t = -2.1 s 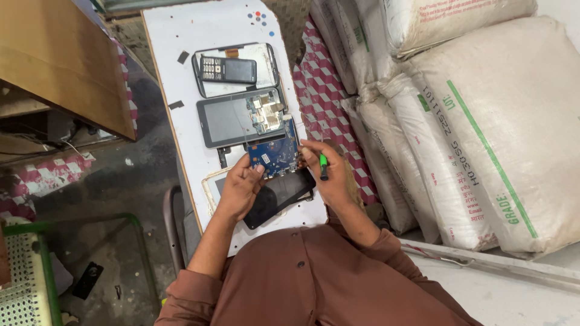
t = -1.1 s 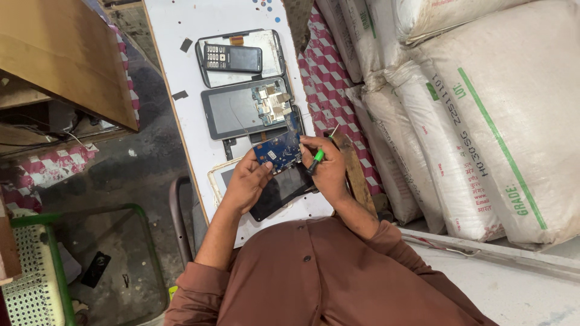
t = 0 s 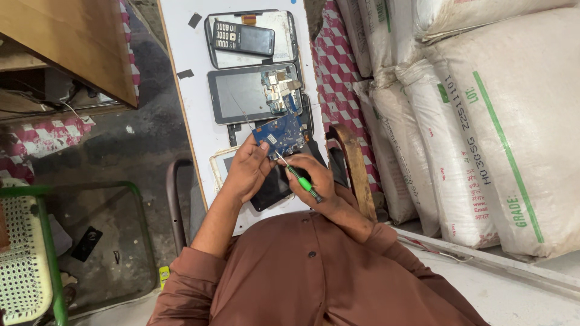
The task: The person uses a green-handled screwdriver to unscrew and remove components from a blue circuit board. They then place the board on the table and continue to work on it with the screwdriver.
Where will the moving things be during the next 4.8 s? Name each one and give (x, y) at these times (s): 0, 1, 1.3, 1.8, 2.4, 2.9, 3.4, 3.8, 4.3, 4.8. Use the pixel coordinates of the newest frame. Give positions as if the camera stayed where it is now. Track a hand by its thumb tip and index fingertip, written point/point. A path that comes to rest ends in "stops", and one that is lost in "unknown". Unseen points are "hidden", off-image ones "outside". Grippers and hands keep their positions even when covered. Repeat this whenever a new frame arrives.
blue circuit board: (280, 135) (278, 149) (276, 149) (279, 149) (277, 147) (279, 148) (279, 146) (275, 146) (279, 143) (281, 144)
left hand: (266, 139)/(278, 126) (266, 154)/(276, 142) (264, 152)/(273, 141) (270, 150)/(278, 141) (267, 150)/(273, 143) (270, 150)/(276, 143) (268, 148)/(277, 145) (263, 150)/(272, 145) (269, 147)/(278, 142) (271, 148)/(279, 142)
right hand: (286, 170)/(286, 156) (291, 180)/(283, 172) (283, 179)/(276, 172) (290, 176)/(283, 170) (285, 179)/(277, 172) (287, 179)/(279, 173) (289, 176)/(283, 166) (285, 180)/(281, 172) (287, 174)/(285, 168) (290, 180)/(286, 171)

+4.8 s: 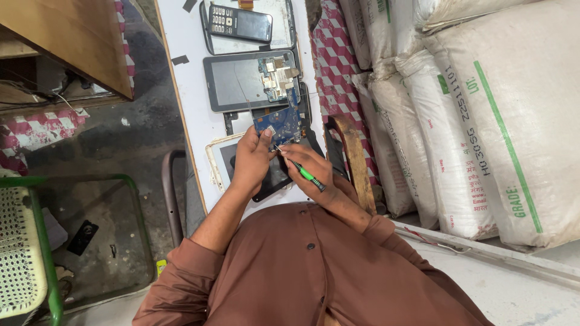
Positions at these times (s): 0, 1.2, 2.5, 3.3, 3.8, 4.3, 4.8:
green-handled screwdriver: (304, 172) (294, 190) (305, 170) (307, 171) (306, 174) stops

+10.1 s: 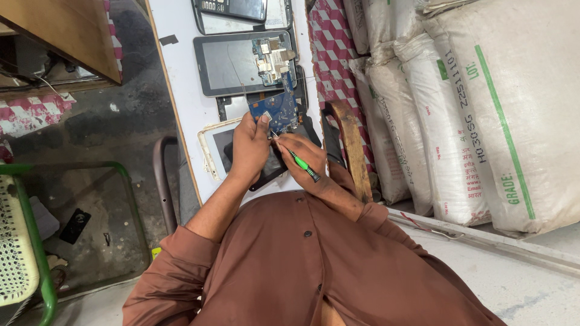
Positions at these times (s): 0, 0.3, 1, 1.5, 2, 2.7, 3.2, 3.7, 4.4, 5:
green-handled screwdriver: (298, 160) (311, 157) (305, 155) (302, 157) (294, 165) (294, 165) (305, 163) (306, 158) (310, 158) (312, 165)
right hand: (282, 145)/(279, 137) (292, 144)/(288, 137) (287, 145)/(287, 137) (285, 147)/(285, 138) (282, 154)/(282, 141) (281, 151)/(282, 142) (290, 149)/(290, 140) (288, 147)/(287, 136) (292, 144)/(287, 135) (294, 152)/(289, 142)

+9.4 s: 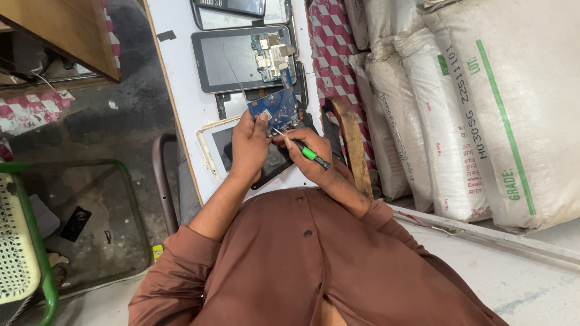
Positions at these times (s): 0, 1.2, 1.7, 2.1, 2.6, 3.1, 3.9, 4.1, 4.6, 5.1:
blue circuit board: (275, 109) (292, 114) (291, 114) (291, 114) (293, 117) (294, 120) (292, 118) stops
green-handled screwdriver: (306, 151) (327, 166) (335, 161) (331, 166) (329, 166) (320, 175) (327, 171) (324, 176) (315, 181) (323, 178)
left hand: (264, 113)/(272, 110) (281, 119)/(288, 110) (281, 117)/(281, 102) (282, 122)/(286, 111) (283, 125)/(287, 115) (285, 124)/(290, 115) (282, 124)/(288, 117) (281, 125)/(287, 119) (279, 126)/(286, 122) (278, 128)/(284, 123)
right hand: (284, 138)/(281, 133) (309, 158)/(305, 148) (315, 153)/(310, 143) (310, 158)/(307, 147) (309, 158)/(304, 148) (304, 168)/(298, 158) (309, 161)/(303, 152) (307, 163)/(303, 154) stops

